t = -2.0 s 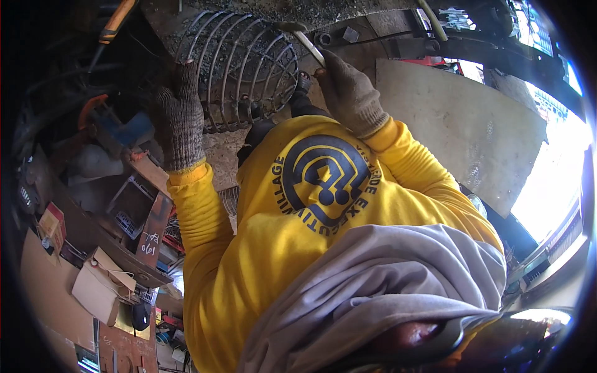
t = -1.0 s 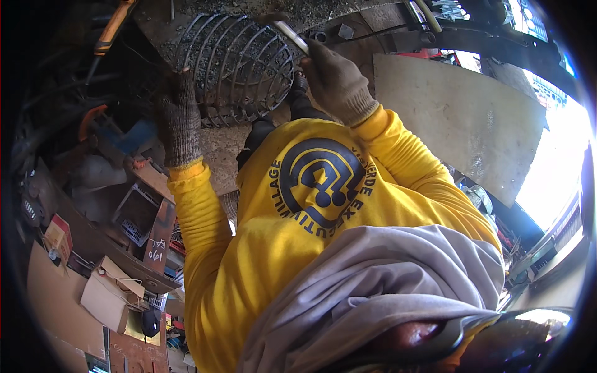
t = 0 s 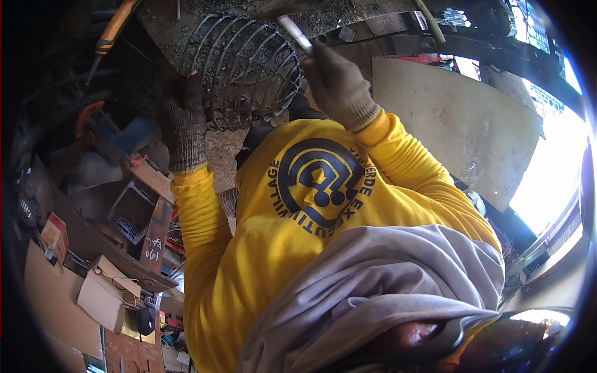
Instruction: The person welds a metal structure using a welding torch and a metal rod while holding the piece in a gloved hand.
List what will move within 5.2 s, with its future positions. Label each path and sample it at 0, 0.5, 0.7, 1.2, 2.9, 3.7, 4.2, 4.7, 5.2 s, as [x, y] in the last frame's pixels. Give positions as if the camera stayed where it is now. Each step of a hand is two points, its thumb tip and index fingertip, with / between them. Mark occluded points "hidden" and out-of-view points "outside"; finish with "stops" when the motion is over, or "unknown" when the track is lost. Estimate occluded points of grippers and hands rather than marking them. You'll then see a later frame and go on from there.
welded metal rod cage: [243, 72] [245, 71] [245, 72] [246, 70] [246, 74] [248, 72] [246, 63] [245, 67] [217, 81]
metal chipping hammer: [295, 33] [298, 37] [300, 35] [298, 36] [283, 33] [274, 19] [362, 14] [344, 30] [329, 51]
left hand: [196, 75]/[190, 78] [196, 75]/[189, 75] [197, 77]/[191, 77] [198, 76]/[190, 76] [196, 82]/[191, 84] [196, 83]/[195, 81] [215, 92]/[197, 88] [210, 92]/[194, 85] [169, 104]/[168, 105]
right hand: [313, 61]/[314, 43] [306, 67]/[309, 52] [312, 69]/[316, 54] [314, 66]/[316, 49] [303, 64]/[304, 39] [295, 54]/[297, 35] [354, 54]/[347, 39] [343, 69]/[342, 55] [336, 84]/[336, 69]

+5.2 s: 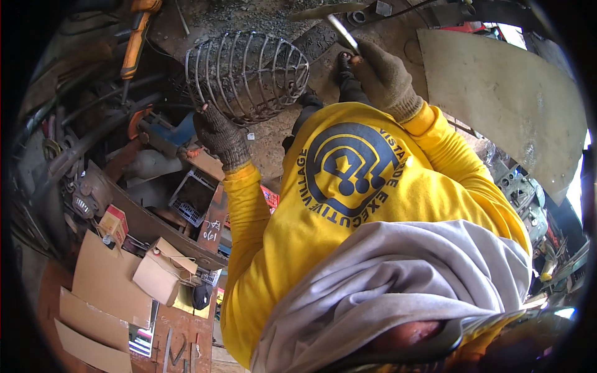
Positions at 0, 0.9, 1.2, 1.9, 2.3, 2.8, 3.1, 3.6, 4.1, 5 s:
welded metal rod cage: [245, 76] [254, 74] [255, 74] [258, 75] [256, 75] [254, 74] [252, 74] [251, 76] [250, 77] [243, 80]
metal chipping hammer: [340, 30] [310, 26] [296, 30] [323, 43] [342, 33] [337, 39] [343, 43] [323, 43] [323, 46] [368, 7]
left hand: [204, 105]/[205, 104] [212, 99]/[215, 103] [214, 99]/[216, 103] [215, 97]/[215, 101] [212, 97]/[214, 101] [209, 98]/[210, 101] [208, 97]/[210, 101] [208, 99]/[210, 103] [207, 100]/[208, 103] [207, 110]/[203, 108]
right hand: [355, 61]/[354, 46] [328, 59]/[325, 32] [323, 57]/[319, 33] [348, 68]/[344, 40] [352, 65]/[351, 36] [350, 69]/[347, 42] [350, 70]/[347, 42] [345, 66]/[341, 39] [346, 68]/[343, 39] [363, 30]/[366, 10]

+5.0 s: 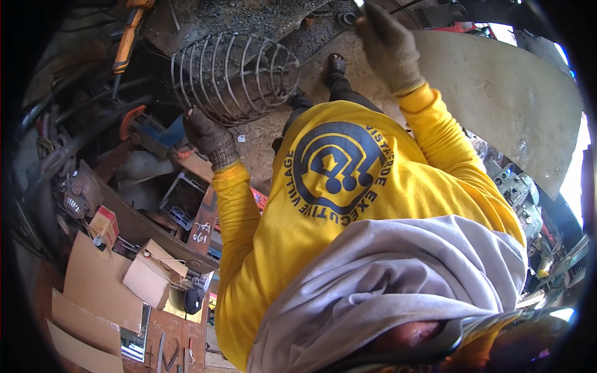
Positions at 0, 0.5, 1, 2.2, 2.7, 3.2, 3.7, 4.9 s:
welded metal rod cage: [233, 78] [217, 91] [217, 87] [229, 80] [220, 84] [217, 84] [224, 76] [223, 84]
metal chipping hammer: [359, 5] hidden hidden hidden hidden hidden hidden [320, 30]
left hand: [197, 108]/[193, 107] [189, 116]/[170, 99] [200, 109]/[172, 100] [176, 121]/[202, 83] [177, 129]/[201, 85] [184, 127]/[195, 103] [202, 117]/[198, 102] [202, 119]/[200, 111]
right hand: [354, 27]/[357, 8] outside outside [337, 37]/[337, 14] [374, 23]/[376, 5] outside outside [334, 58]/[328, 37]

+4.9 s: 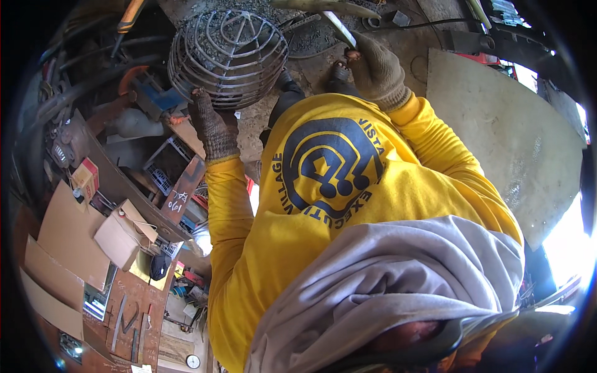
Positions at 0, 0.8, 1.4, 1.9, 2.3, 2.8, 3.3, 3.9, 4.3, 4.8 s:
welded metal rod cage: [228, 59] [227, 62] [227, 60] [226, 62] [235, 53] [235, 54] [234, 53] [237, 57] [241, 54] [235, 54]
metal chipping hammer: [337, 25] [310, 29] [327, 27] [300, 27] [334, 26] [321, 30] [345, 37] [322, 32] [343, 30] [328, 31]
right hand: [344, 56]/[343, 34] [332, 57]/[332, 37] [335, 55]/[337, 35] [327, 57]/[325, 38] [344, 55]/[346, 41] [333, 57]/[331, 41] [341, 58]/[339, 45] [332, 63]/[336, 44] [343, 60]/[345, 42] [340, 58]/[341, 41]

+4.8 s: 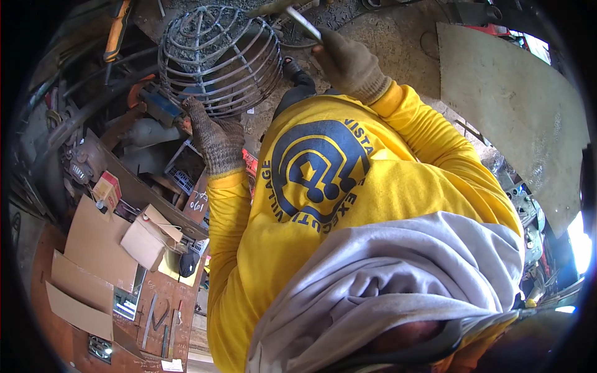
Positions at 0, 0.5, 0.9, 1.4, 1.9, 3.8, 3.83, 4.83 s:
welded metal rod cage: [219, 61] [219, 60] [216, 63] [220, 59] [221, 59] [211, 49] stops
metal chipping hammer: [301, 21] [315, 17] [303, 22] [324, 28] [318, 45] [323, 47] [318, 46] [319, 44]
left hand: [193, 100]/[191, 91] [190, 99]/[197, 84] [184, 103]/[192, 91] [185, 97]/[189, 86] [183, 99]/[187, 86] [182, 91]/[202, 71] [183, 91]/[203, 71] [183, 91]/[206, 69]
right hand: [320, 47]/[318, 29] [324, 40]/[320, 23] [318, 45]/[316, 31] [326, 54]/[324, 33] [326, 69]/[324, 42] [332, 67]/[332, 45] [330, 68]/[330, 46] [327, 63]/[326, 40]

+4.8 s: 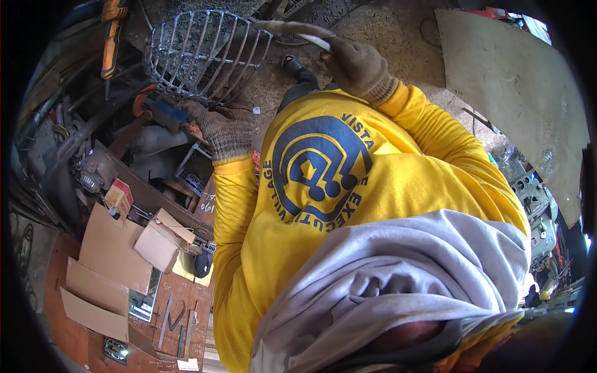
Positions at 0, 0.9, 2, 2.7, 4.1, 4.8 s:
welded metal rod cage: [206, 56] [196, 71] [180, 87] [183, 89] [188, 89] [201, 60]
metal chipping hammer: [312, 39] hidden hidden hidden outside outside
left hand: [182, 98]/[204, 74] [173, 117]/[190, 77] [167, 127]/[172, 91] [173, 145]/[184, 91] [171, 137]/[182, 93] [184, 106]/[200, 81]

